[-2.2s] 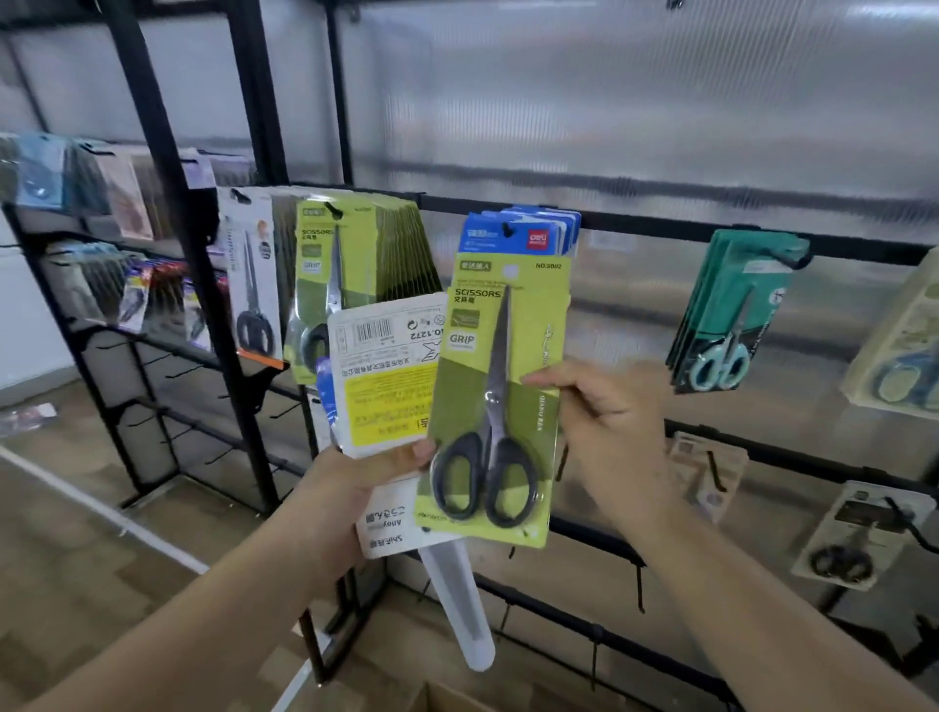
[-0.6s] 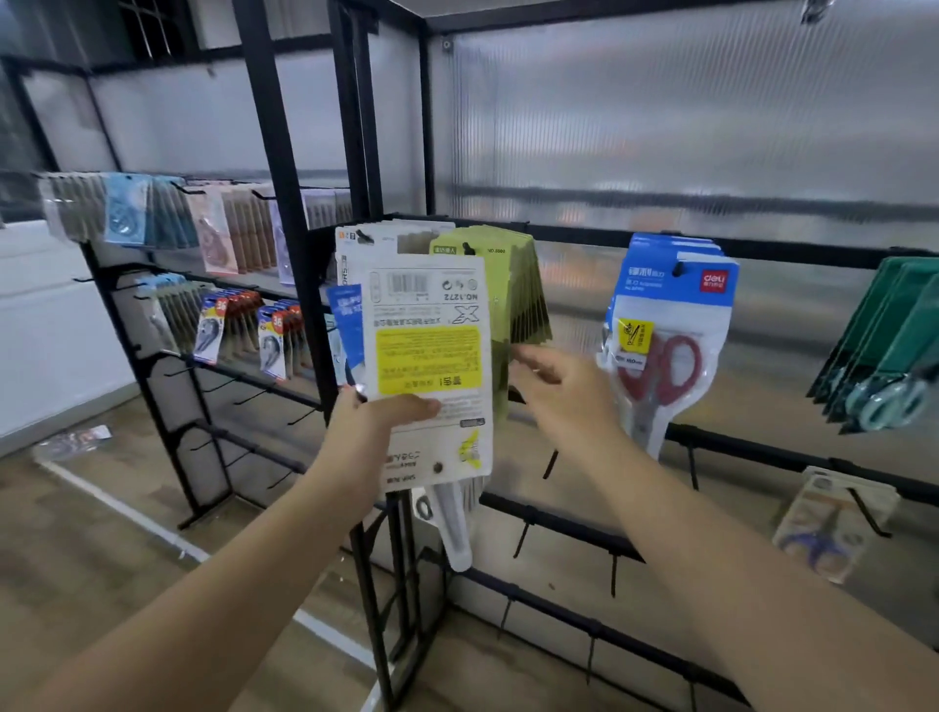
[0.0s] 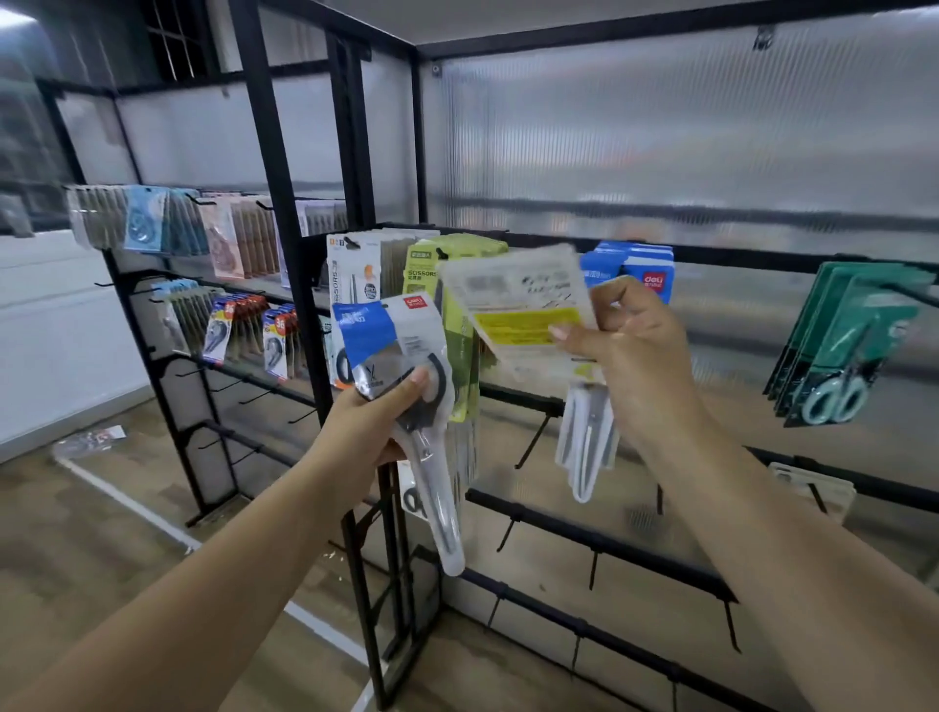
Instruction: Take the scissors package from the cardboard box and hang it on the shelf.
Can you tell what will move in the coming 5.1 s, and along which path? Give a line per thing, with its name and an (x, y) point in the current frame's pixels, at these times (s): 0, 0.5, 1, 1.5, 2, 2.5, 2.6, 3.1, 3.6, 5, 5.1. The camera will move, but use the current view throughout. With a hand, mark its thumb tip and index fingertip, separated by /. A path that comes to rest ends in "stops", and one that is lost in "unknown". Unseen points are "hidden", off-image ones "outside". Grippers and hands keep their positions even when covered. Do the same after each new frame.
beige card package of purple scissors: (525, 317) (448, 373) (494, 424) (730, 466) outside outside outside (854, 607) (837, 594) (810, 523) (814, 523)
blue and white pouch of black scissors: (408, 396) (370, 390) (407, 410) (590, 425) (753, 491) (718, 520) (697, 536) (691, 553) (669, 545) stops
left hand: (426, 373)/(435, 374) (409, 411)/(415, 402) (453, 438)/(448, 422) (648, 478)/(644, 434) (767, 511)/(797, 502) (756, 546)/(759, 528) (727, 561)/(737, 543) (730, 576)/(742, 565) (704, 566)/(715, 560) (698, 551)/(699, 534) (702, 555)/(701, 538)
right hand: (548, 331)/(576, 318) (497, 383)/(471, 389) (523, 409)/(537, 341) (766, 454)/(784, 358) outside outside outside (892, 585)/(880, 525) (868, 575)/(847, 518) (825, 549)/(826, 512) (825, 557)/(815, 542)

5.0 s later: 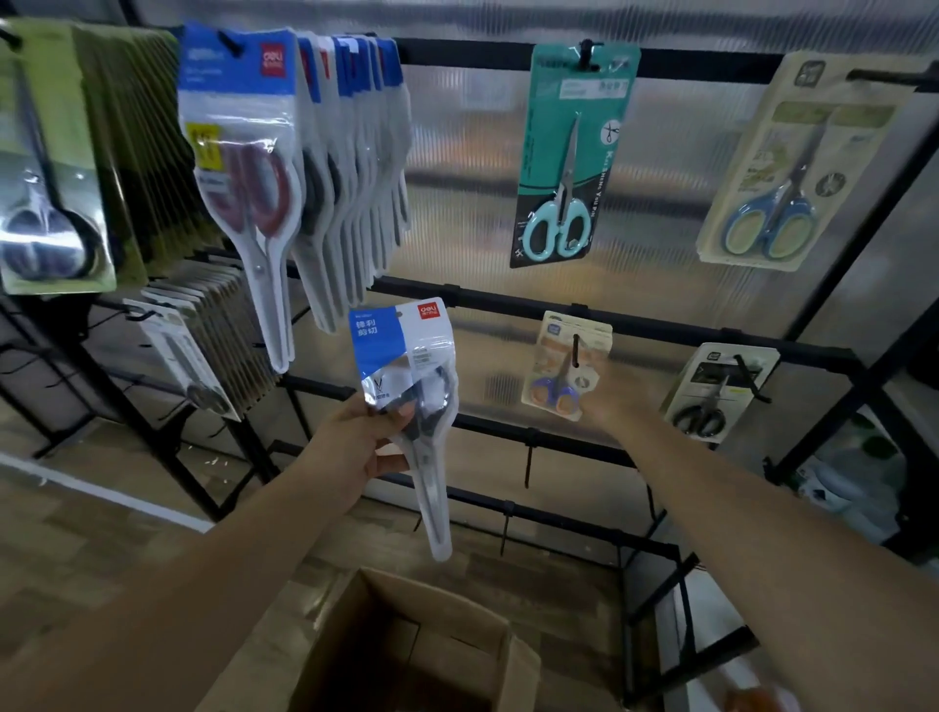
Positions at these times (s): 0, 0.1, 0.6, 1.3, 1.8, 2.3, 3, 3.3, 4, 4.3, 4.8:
beige card package of purple scissors: (565, 367) (566, 367) (465, 381) stops
blue and white pouch of black scissors: (415, 399) (417, 400) (393, 392) (303, 226) (315, 190) stops
left hand: (412, 408)/(420, 391) (412, 411)/(420, 395) (369, 414)/(380, 388) (197, 286)/(200, 279) (183, 295)/(208, 275) (170, 307)/(195, 286) (210, 367)/(234, 346) (282, 475)/(295, 466) (361, 693)/(360, 692) outside outside
right hand: (571, 389)/(583, 355) (566, 396)/(568, 385) (428, 291)/(439, 271) (227, 91)/(257, 78) (236, 29)/(258, 46) (272, 44)/(278, 49) (303, 237)/(315, 205) (421, 452)/(426, 430) outside/(428, 707) outside outside

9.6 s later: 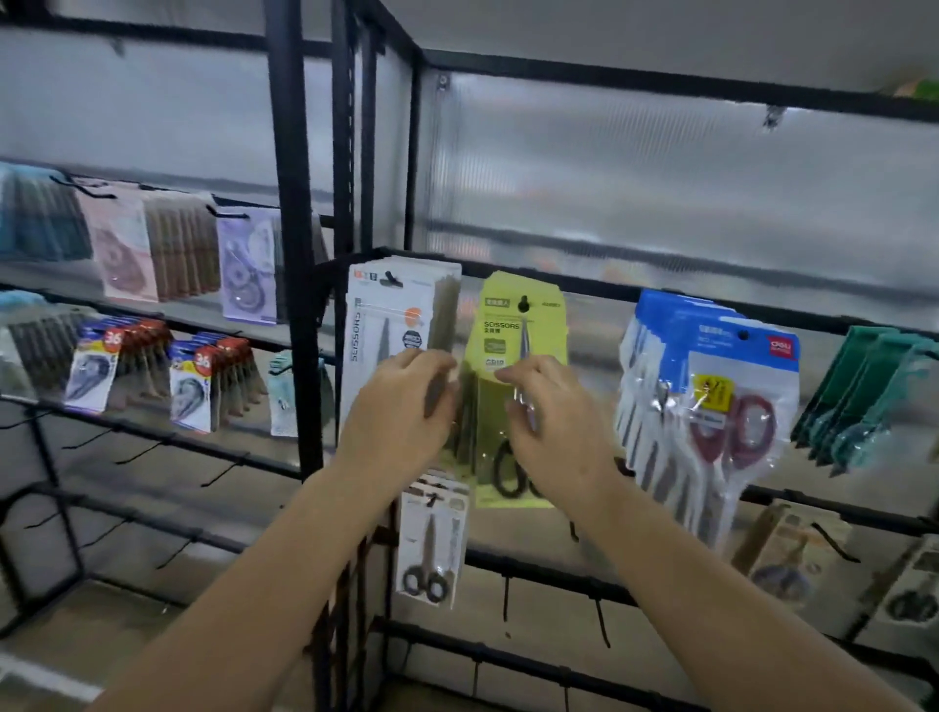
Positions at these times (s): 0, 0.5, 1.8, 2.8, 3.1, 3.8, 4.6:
left hand: (452, 379)/(456, 359) (386, 340)/(366, 289) (389, 320)/(395, 310) (451, 364)/(437, 303) (516, 359)/(476, 316) (513, 377)/(512, 358) (519, 377)/(518, 354)
right hand: (514, 403)/(498, 377) (431, 350)/(421, 312) (417, 305)/(437, 306) (502, 328)/(490, 291) (510, 348)/(572, 351) (525, 360)/(547, 344) (524, 359)/(552, 340)

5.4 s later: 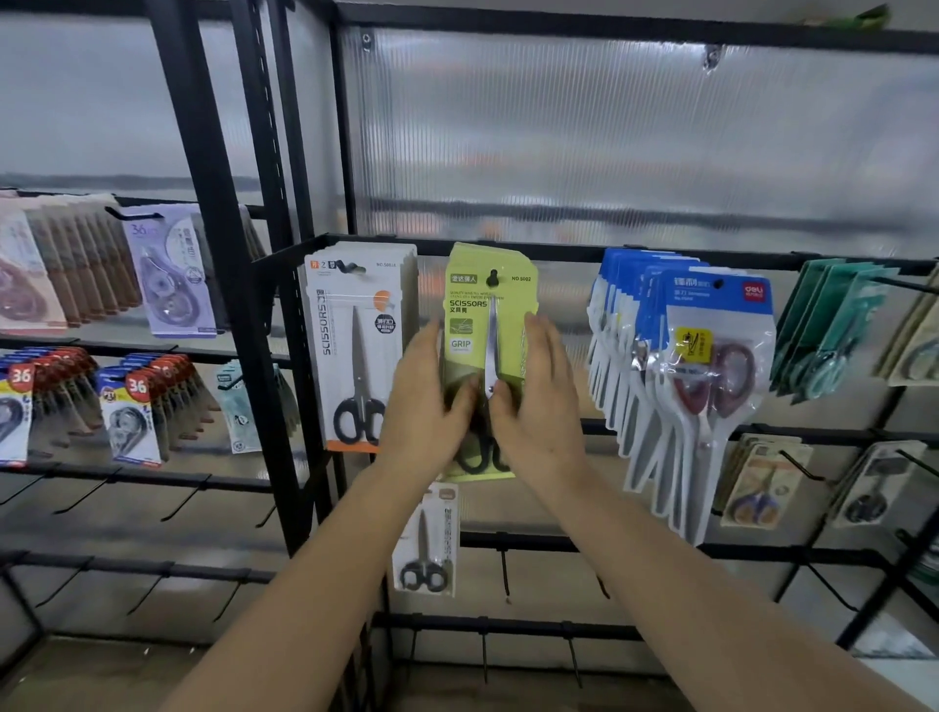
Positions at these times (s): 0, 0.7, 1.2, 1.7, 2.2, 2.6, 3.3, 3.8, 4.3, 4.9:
left hand: (473, 375)/(467, 312) (608, 431)/(620, 376) (716, 437)/(672, 387) (716, 453)/(705, 421) (688, 502)/(677, 472) (808, 482)/(793, 420) (913, 299)/(887, 267) (894, 317)/(862, 284) (870, 389)/(836, 347) (813, 450)/(787, 416)
right hand: (500, 379)/(528, 310) (686, 403)/(693, 356) (723, 417)/(699, 382) (714, 446)/(675, 433) (727, 531)/(728, 480) (816, 524)/(813, 464) (911, 303)/(899, 269) outside outside/(923, 363) (895, 478)/(884, 460)

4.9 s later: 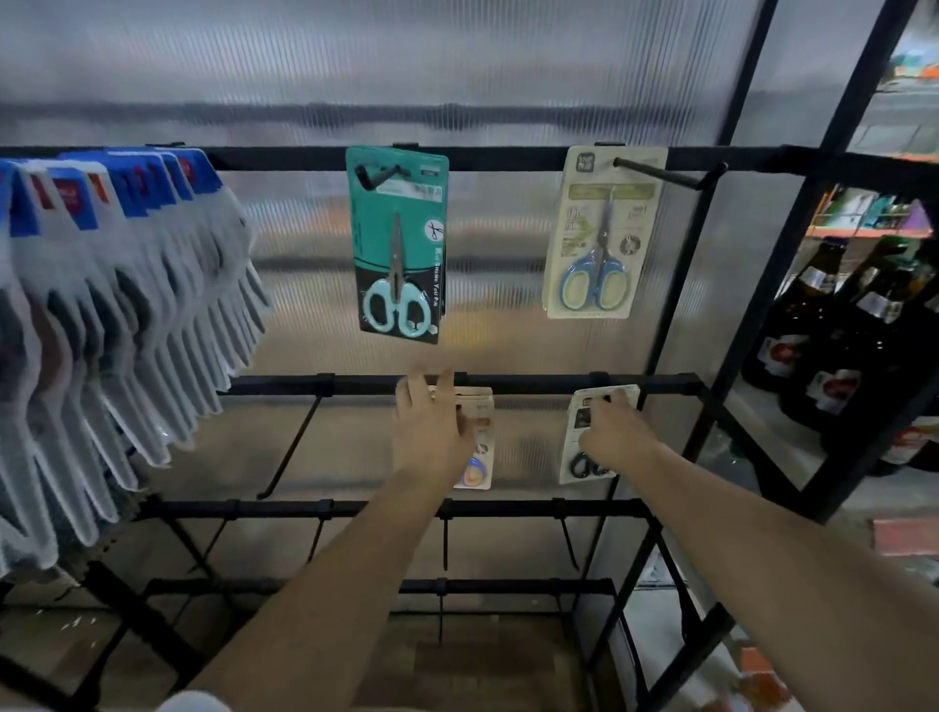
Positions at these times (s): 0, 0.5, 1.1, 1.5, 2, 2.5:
left hand: (459, 407)/(446, 365) (474, 417)/(471, 396) (344, 438)/(353, 416) (9, 635)/(107, 592) outside outside
right hand: (588, 432)/(593, 411) (581, 422)/(595, 397) (356, 451)/(352, 430) (123, 606)/(131, 601) outside outside

